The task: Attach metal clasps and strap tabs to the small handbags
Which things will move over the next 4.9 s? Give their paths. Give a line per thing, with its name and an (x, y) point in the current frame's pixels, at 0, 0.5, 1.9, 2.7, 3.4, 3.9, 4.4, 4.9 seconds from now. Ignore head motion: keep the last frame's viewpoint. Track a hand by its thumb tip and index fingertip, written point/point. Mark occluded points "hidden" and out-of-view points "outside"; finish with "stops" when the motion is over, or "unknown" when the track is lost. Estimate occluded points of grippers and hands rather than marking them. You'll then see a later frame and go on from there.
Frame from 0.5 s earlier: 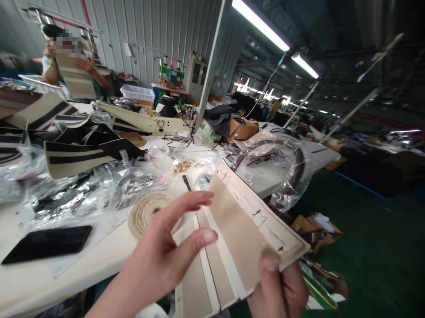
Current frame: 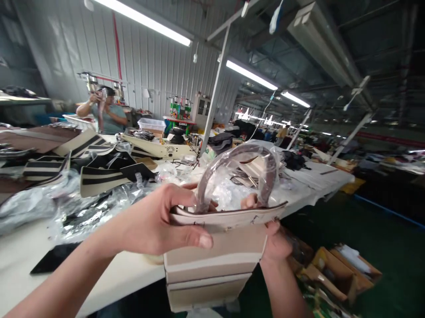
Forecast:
small brown handbag panel with beige backing: (216, 247) (176, 253) (165, 254) (171, 249) (169, 251) (170, 250) (172, 252) (170, 254)
left hand: (208, 246)/(203, 208) (154, 259)/(163, 235) (156, 242)/(157, 240) (155, 228)/(150, 229) (155, 227)/(149, 224) (154, 230)/(149, 226) stops
right hand: (276, 224)/(244, 203) (210, 219)/(202, 211) (182, 224)/(185, 225) (179, 219)/(183, 221) (180, 219)/(180, 220) (180, 219)/(180, 219) (180, 220)/(182, 216) (183, 203)/(187, 206)

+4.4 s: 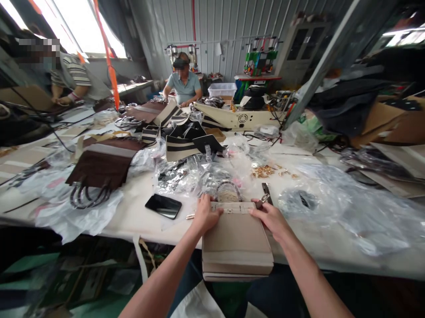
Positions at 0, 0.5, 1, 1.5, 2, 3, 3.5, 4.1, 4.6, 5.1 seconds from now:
small brown handbag panel with beige backing: (236, 238) (234, 241) (227, 247) (226, 247) (227, 240) stops
silver clasp backing plate: hidden hidden hidden hidden (194, 167) (239, 215) (235, 216) (229, 213) (228, 213) (233, 215)
left hand: (219, 209)/(213, 203) (220, 211)/(213, 203) (217, 212)/(212, 201) (218, 209)/(213, 195) (217, 210)/(213, 203) (230, 207)/(219, 206) (229, 215)/(232, 210) stops
right hand: (249, 209)/(250, 201) (255, 191)/(261, 194) (178, 175)/(176, 179) (177, 178)/(176, 178) (193, 166)/(194, 168) (240, 226)/(236, 225) (239, 226)/(234, 225) (235, 225)/(230, 224) (234, 224)/(228, 223) (239, 219)/(237, 221)

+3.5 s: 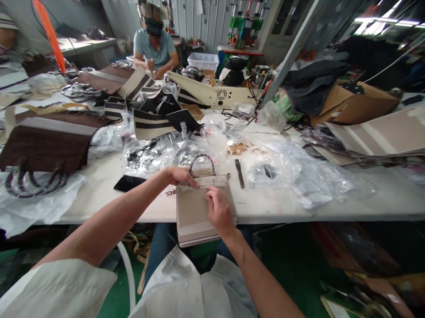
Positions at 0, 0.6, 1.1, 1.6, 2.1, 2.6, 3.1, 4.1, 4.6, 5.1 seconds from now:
right hand: (210, 197)/(206, 197) (207, 198)/(202, 197) (206, 197)/(200, 197) (210, 191)/(208, 193) (207, 185)/(204, 187) (208, 184)/(205, 187) (208, 190)/(201, 191) (208, 191)/(202, 194) (235, 163)/(240, 165) (240, 157)/(244, 156)

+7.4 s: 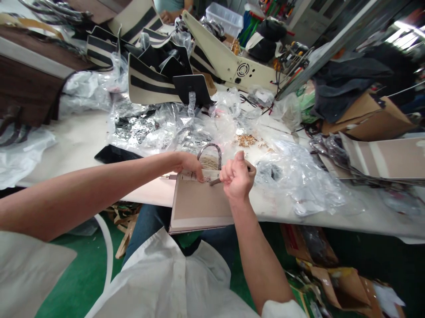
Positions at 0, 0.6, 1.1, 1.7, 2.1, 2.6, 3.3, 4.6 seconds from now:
flat dark metal tool: (227, 178) (213, 171) (222, 180) (218, 171) (218, 176) (228, 186) (209, 171) (209, 172)
right hand: (242, 151)/(238, 178) (211, 128)/(221, 149) (241, 155)/(237, 181) (235, 128)/(235, 158) (233, 143)/(232, 170) (251, 159)/(241, 183) (215, 124)/(221, 149) (216, 123)/(222, 153)

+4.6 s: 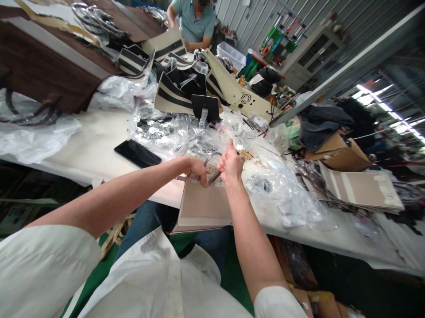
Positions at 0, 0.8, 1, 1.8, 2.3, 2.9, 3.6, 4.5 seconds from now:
flat dark metal tool: (218, 173) (228, 181) (230, 181) (242, 184) stops
left hand: (208, 189)/(212, 183) (208, 187)/(211, 183) (209, 187)/(211, 184) (216, 186)/(214, 182) (204, 170)/(199, 169) (197, 167)/(190, 172) (193, 167)/(191, 170) (192, 168)/(191, 170)
right hand: (231, 135)/(231, 159) (259, 162)/(243, 182) (259, 161)/(245, 181) (242, 157)/(243, 167) (242, 170)/(238, 166) (228, 182)/(225, 175) (209, 152)/(208, 151) (213, 146)/(212, 146)

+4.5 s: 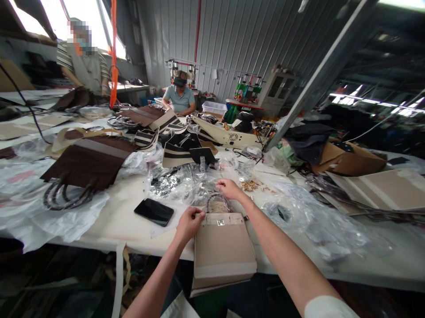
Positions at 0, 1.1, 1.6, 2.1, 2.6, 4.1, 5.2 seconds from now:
small brown handbag panel with beige backing: (223, 248) (221, 252) (218, 254) (218, 254) (218, 255) (220, 252) (220, 252)
small silver slotted plate: hidden (210, 218) (200, 219) (200, 220) stops
left hand: (203, 214)/(202, 217) (200, 222)/(201, 217) stops
right hand: (217, 187)/(216, 188) (217, 221)/(210, 221) (204, 224)/(204, 225) (205, 226)/(202, 225) (205, 225)/(202, 224) (208, 222)/(201, 222) (206, 222)/(201, 218)

